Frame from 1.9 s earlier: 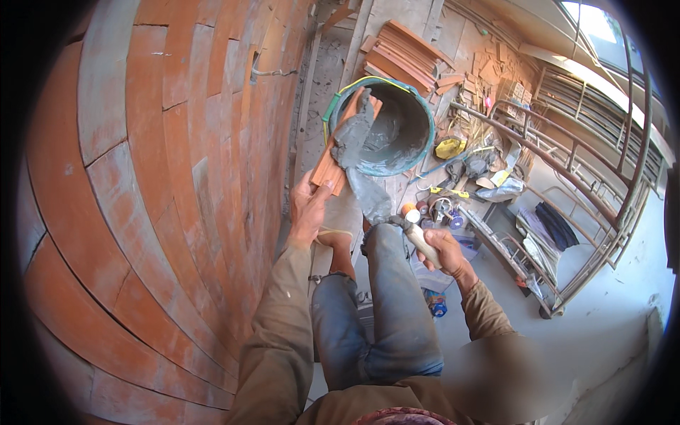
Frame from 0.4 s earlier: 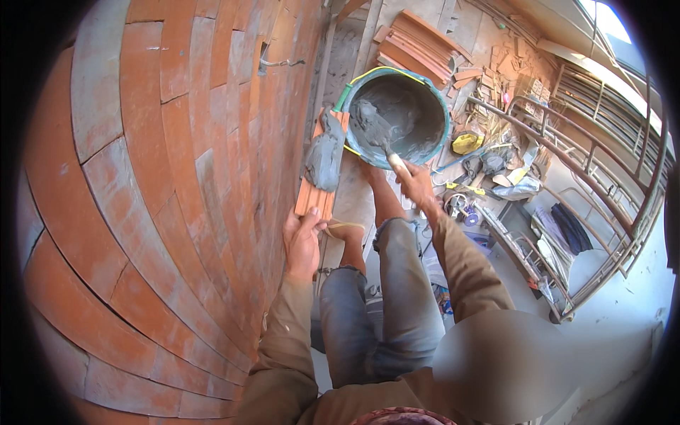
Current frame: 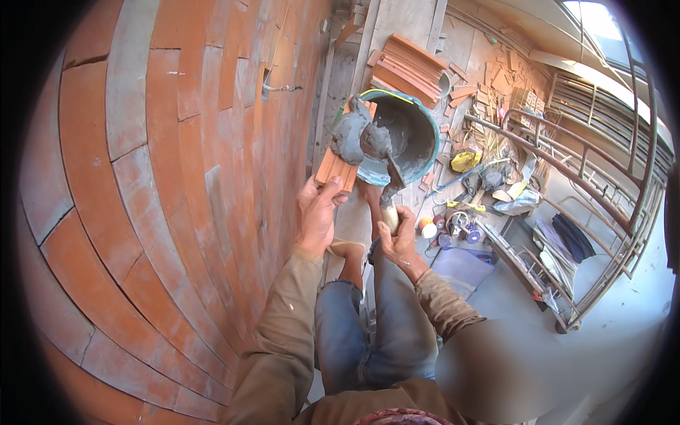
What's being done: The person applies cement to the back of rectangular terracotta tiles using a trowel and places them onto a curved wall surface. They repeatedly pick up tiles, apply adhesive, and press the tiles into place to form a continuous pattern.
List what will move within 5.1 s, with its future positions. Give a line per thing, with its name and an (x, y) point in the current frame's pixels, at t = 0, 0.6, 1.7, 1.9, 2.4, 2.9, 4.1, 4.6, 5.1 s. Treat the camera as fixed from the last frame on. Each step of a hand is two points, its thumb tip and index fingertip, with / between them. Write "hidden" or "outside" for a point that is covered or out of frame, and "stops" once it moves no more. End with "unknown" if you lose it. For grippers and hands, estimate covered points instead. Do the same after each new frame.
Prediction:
rectangular terracotta tile: (348, 142) (350, 125) (345, 162) (345, 166) (323, 199) (313, 232) (348, 153) (353, 168) (372, 171)
wooden-handled trowel: (391, 176) (376, 197) (397, 165) (391, 178) (397, 150) (371, 150) (395, 190) (396, 173) (412, 188)
left hand: (336, 179)/(335, 172) (330, 159)/(334, 149) (321, 201)/(326, 188) (319, 206)/(324, 190) (304, 244)/(308, 232) (302, 276)/(306, 264) (328, 194)/(331, 181) (339, 211)/(341, 198) (357, 211)/(360, 207)
right hand: (380, 223)/(395, 204) (381, 219)/(391, 206) (403, 205)/(402, 198) (417, 202)/(405, 208) (396, 161)/(404, 166) (372, 155)/(383, 163) (389, 228)/(402, 217) (364, 214)/(375, 207) (369, 218)/(382, 213)

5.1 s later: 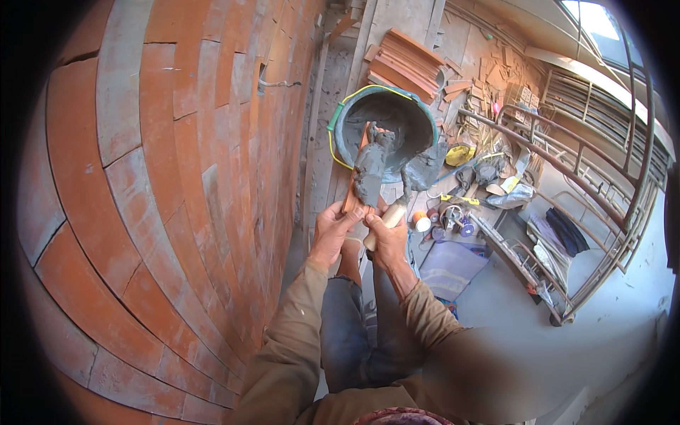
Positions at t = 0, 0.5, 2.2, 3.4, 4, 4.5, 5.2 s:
rectangular terracotta tile: (371, 168) (360, 179) (340, 150) (322, 218) outside hidden hidden
wooden-handled trowel: (411, 185) (404, 181) (390, 190) (399, 169) hidden hidden hidden
left hand: (357, 209)/(359, 205) (346, 221)/(350, 220) (325, 197)/(328, 191) (300, 281)/(307, 272) outside unknown
right hand: (369, 215)/(381, 210) (380, 222)/(387, 215) (388, 225)/(394, 206) (359, 169)/(356, 152) outside unknown

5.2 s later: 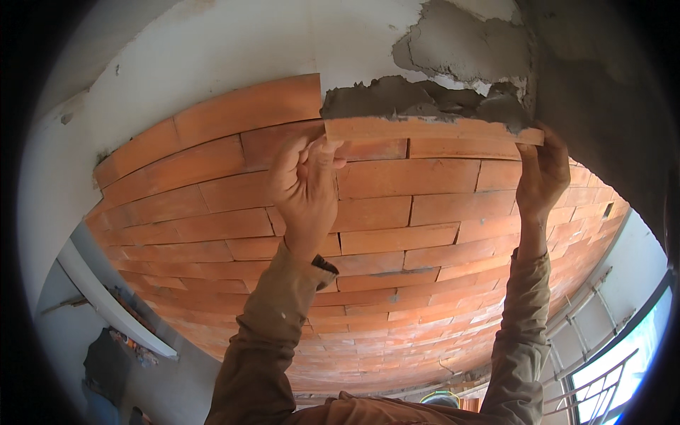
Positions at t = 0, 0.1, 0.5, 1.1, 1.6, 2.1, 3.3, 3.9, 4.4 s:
rectangular terracotta tile: (433, 119) (430, 111) (419, 99) (410, 95) stops
left hand: (332, 143)/(326, 126) (330, 132)/(327, 120) (334, 104)/(334, 103) (332, 92)/(322, 80) (328, 93)/(326, 71) (328, 104)/(323, 73) (318, 112)/(332, 66) (321, 112)/(334, 66) (330, 114)/(336, 70)
right hand: (521, 142)/(535, 124) (515, 132)/(528, 116) (499, 112)/(503, 98) (487, 97)/(487, 98) (481, 92)/(481, 95) (478, 92)/(479, 94) (482, 105)/(486, 87) (478, 101)/(484, 89) (474, 104)/(492, 83)

